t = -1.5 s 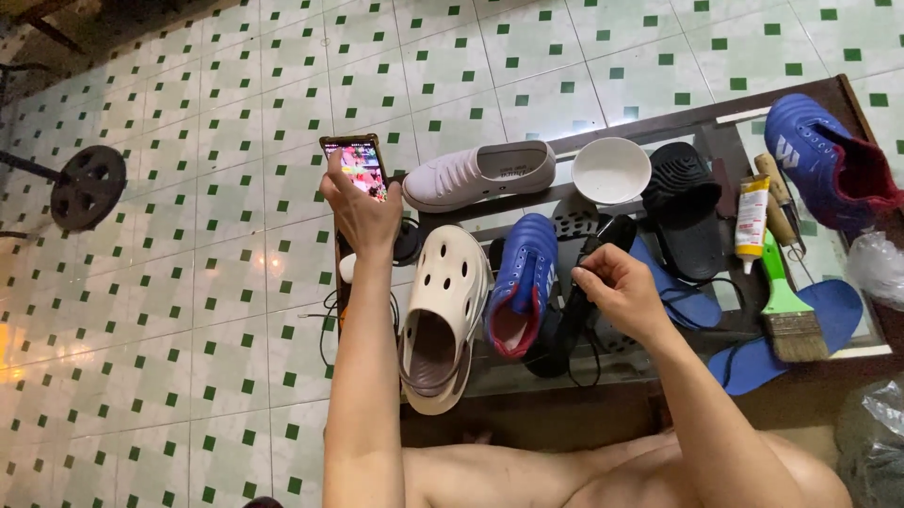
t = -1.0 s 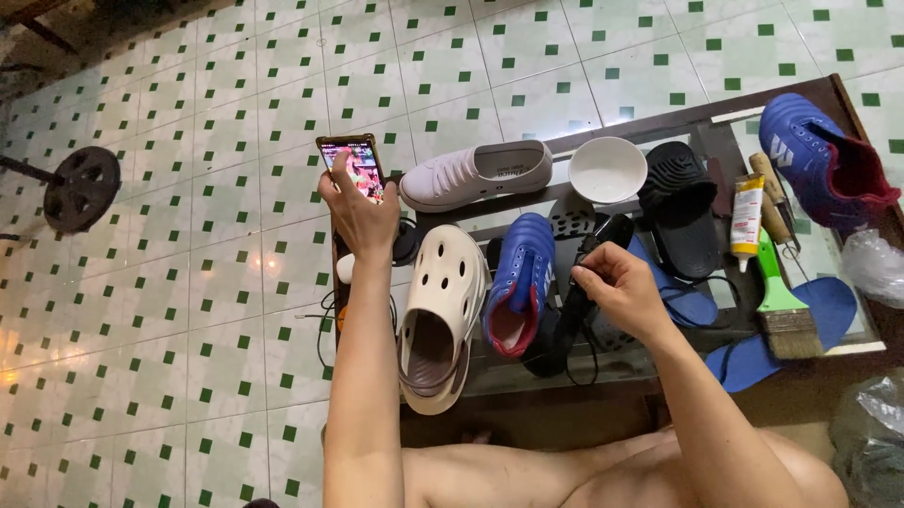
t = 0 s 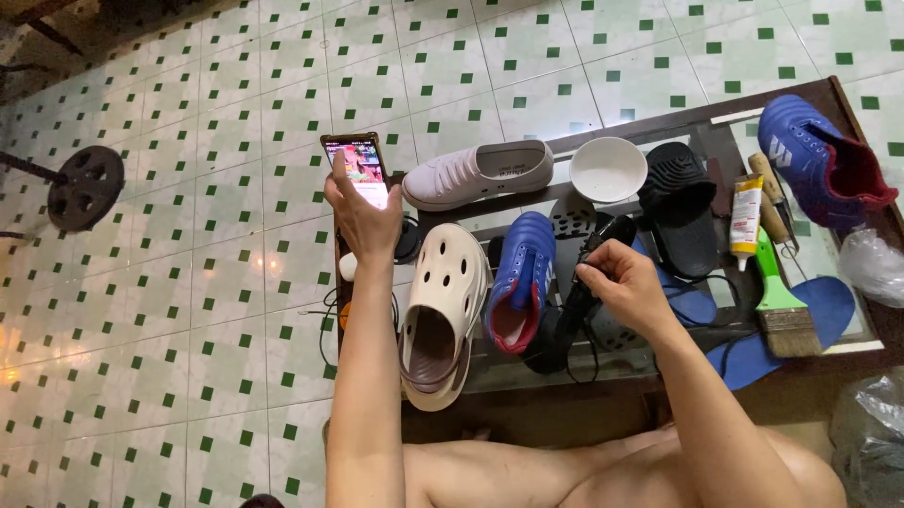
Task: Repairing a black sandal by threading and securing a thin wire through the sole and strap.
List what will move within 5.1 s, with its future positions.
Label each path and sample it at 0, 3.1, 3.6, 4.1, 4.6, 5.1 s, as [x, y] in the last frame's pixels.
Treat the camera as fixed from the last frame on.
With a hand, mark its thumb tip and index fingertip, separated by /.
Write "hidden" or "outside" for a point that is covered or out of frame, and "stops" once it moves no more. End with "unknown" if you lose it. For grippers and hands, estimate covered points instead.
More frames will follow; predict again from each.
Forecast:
black strappy sandal: [582, 296] [610, 317] [606, 305] [610, 302] [612, 304] [592, 275]
right hand: [582, 270]/[583, 269] [611, 289]/[610, 284] [614, 279]/[613, 272] [615, 282]/[613, 277] [619, 301]/[614, 299] [606, 329]/[600, 320]

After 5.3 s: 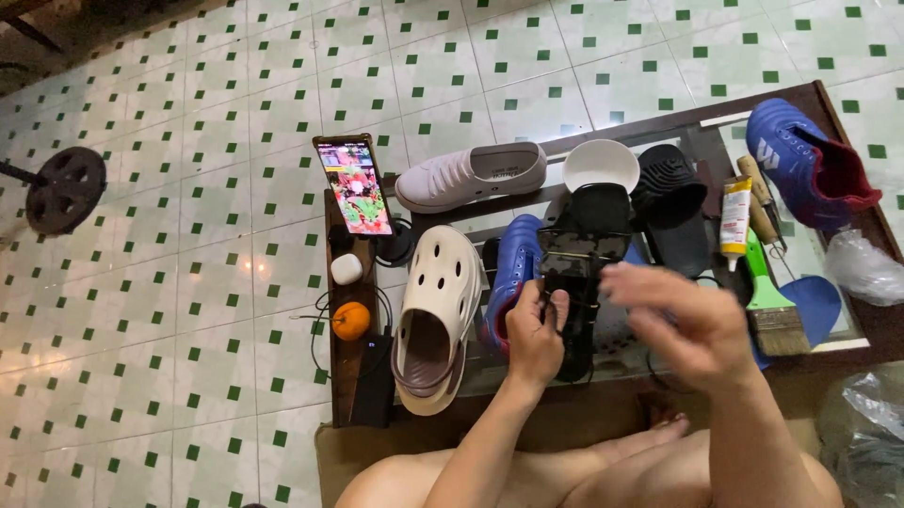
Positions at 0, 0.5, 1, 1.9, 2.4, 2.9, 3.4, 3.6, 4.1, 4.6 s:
black strappy sandal: [583, 275] [574, 306] [558, 340] [569, 317] [544, 333] [528, 327] [536, 340] [533, 341] [529, 344] [525, 355]
left hand: [563, 294]/[564, 290] [535, 335]/[499, 289] [532, 311]/[528, 322] [519, 323]/[513, 287] [536, 324]/[522, 295] [522, 322]/[508, 294] [520, 322]/[513, 294] [521, 326]/[515, 297] [511, 320]/[520, 296] [523, 326]/[544, 332]
right hand: [631, 322]/[614, 302] [598, 295]/[584, 271] [568, 328]/[560, 321] [596, 284]/[590, 278] [582, 294]/[560, 285] [563, 307]/[555, 297] [612, 288]/[607, 291] [620, 305]/[600, 293] [672, 310]/[666, 337] [541, 332]/[543, 304]

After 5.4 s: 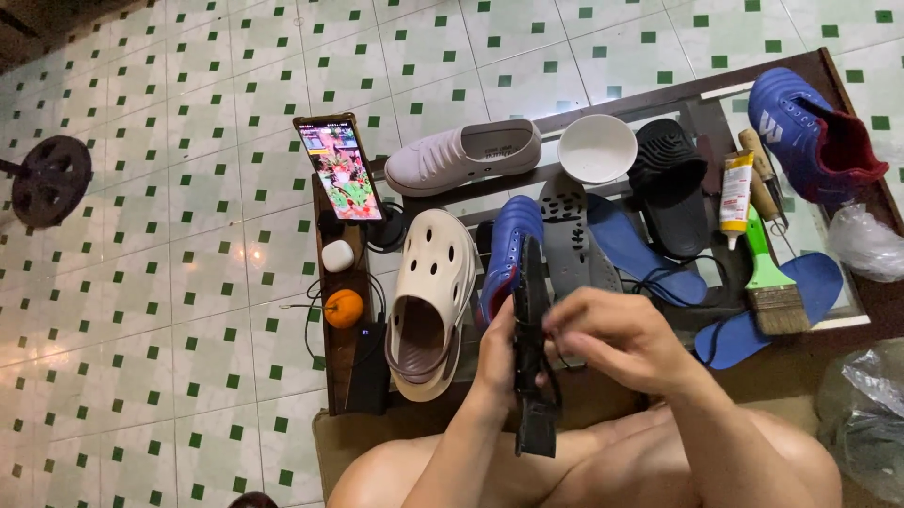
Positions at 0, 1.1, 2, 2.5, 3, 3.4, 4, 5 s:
black strappy sandal: [533, 346] [601, 336] [600, 314] [597, 315] [591, 350] [605, 380] [586, 386] [566, 365]
left hand: [523, 307]/[536, 303] [424, 238]/[391, 220] [303, 160]/[305, 161] [297, 186]/[277, 176] [571, 326]/[581, 310] [554, 351]/[562, 334] [549, 359]/[551, 344] [543, 342]/[543, 323]
right hand: [573, 343]/[567, 360] [594, 289]/[592, 299] [598, 287]/[602, 301] [597, 285]/[600, 298] [590, 319]/[582, 326] [581, 333]/[573, 346] [565, 346]/[563, 349] [572, 327]/[572, 337]

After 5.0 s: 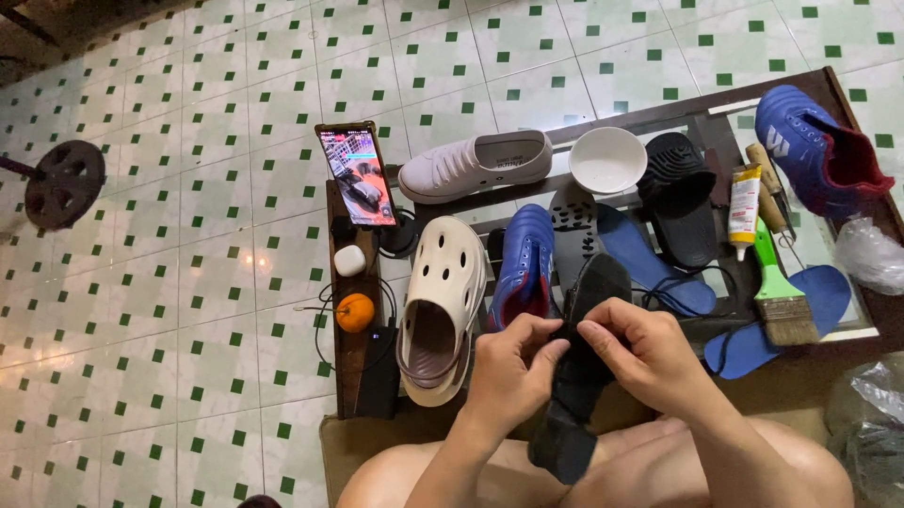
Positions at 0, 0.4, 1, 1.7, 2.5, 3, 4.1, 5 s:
black strappy sandal: [581, 370] [583, 375] [583, 363] [571, 386] [546, 398] [555, 394] [566, 391] [551, 347]
thin yellowish wire: hidden hidden hidden hidden [544, 359] [555, 356] [559, 347] hidden
left hand: [558, 346]/[559, 327] [531, 332]/[528, 322] [547, 429]/[561, 427] [555, 354]/[554, 348] [563, 371]/[520, 371] [563, 373]/[526, 367] [541, 348]/[534, 351] [557, 340]/[542, 353]
right hand: [586, 332]/[587, 342] [585, 326]/[582, 336] [592, 329]/[585, 336] [597, 340]/[587, 346] [580, 351]/[579, 361] [584, 354]/[576, 366] [588, 362]/[591, 369] [577, 350]/[577, 326]

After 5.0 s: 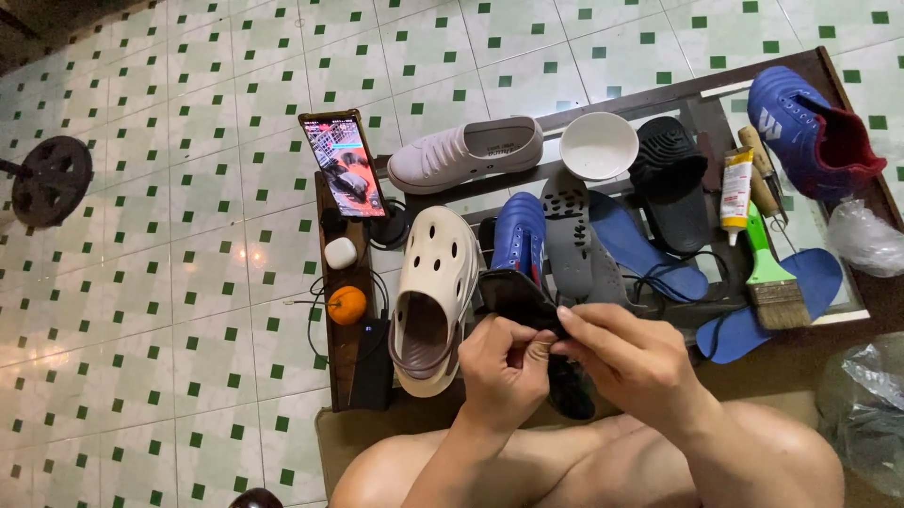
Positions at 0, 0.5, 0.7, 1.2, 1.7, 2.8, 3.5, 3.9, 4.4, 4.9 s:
black strappy sandal: [541, 339] [547, 349] [543, 346] [554, 347] [537, 348] [567, 384] [553, 368] [557, 361] [561, 351] [546, 346]
thin yellowish wire: hidden hidden hidden hidden [541, 325] [555, 346] [549, 334] [546, 331] [554, 332] [538, 328]
left hand: [547, 331]/[532, 345] [549, 337]/[533, 348] [549, 333]/[531, 344] [556, 336]/[530, 352] [534, 318]/[519, 324] [541, 347]/[523, 359] [545, 341]/[509, 352] [548, 341]/[512, 353] [565, 347]/[531, 361] [545, 332]/[512, 354]
right hand: [567, 341]/[565, 318] [570, 350]/[567, 335] [585, 352]/[559, 335] [581, 346]/[581, 339] [731, 359]/[699, 313] [584, 351]/[585, 359] [582, 334]/[567, 336] [577, 341]/[568, 336] [575, 324]/[570, 330] [572, 318]/[558, 333]

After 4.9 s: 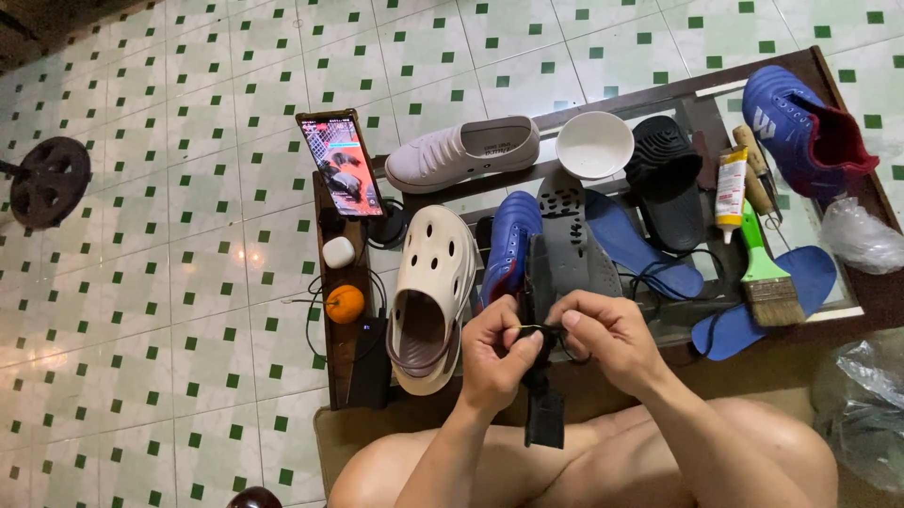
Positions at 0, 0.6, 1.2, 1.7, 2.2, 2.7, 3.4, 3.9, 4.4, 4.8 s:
black strappy sandal: [541, 346] [552, 349] [555, 352] [554, 350] [559, 350] [554, 354] [549, 363] [556, 353] [552, 355] [551, 361]
thin yellowish wire: [533, 327] [540, 342] [543, 348] [530, 328] [538, 328] hidden hidden hidden hidden hidden
left hand: [540, 331]/[507, 353] [530, 338]/[517, 362] [558, 355]/[521, 366] [541, 329]/[515, 355] [547, 330]/[525, 356] [547, 329]/[532, 350] [546, 332]/[528, 354] [548, 327]/[532, 350] [561, 349]/[528, 364] [550, 341]/[517, 357]
right hand: [566, 317]/[552, 333] [562, 344]/[553, 349] [563, 345]/[560, 355] [560, 336]/[548, 331] [553, 346]/[548, 333] [554, 340]/[556, 329] [554, 353]/[555, 334] [564, 345]/[568, 336] [585, 350]/[556, 336] [579, 368]/[580, 356]

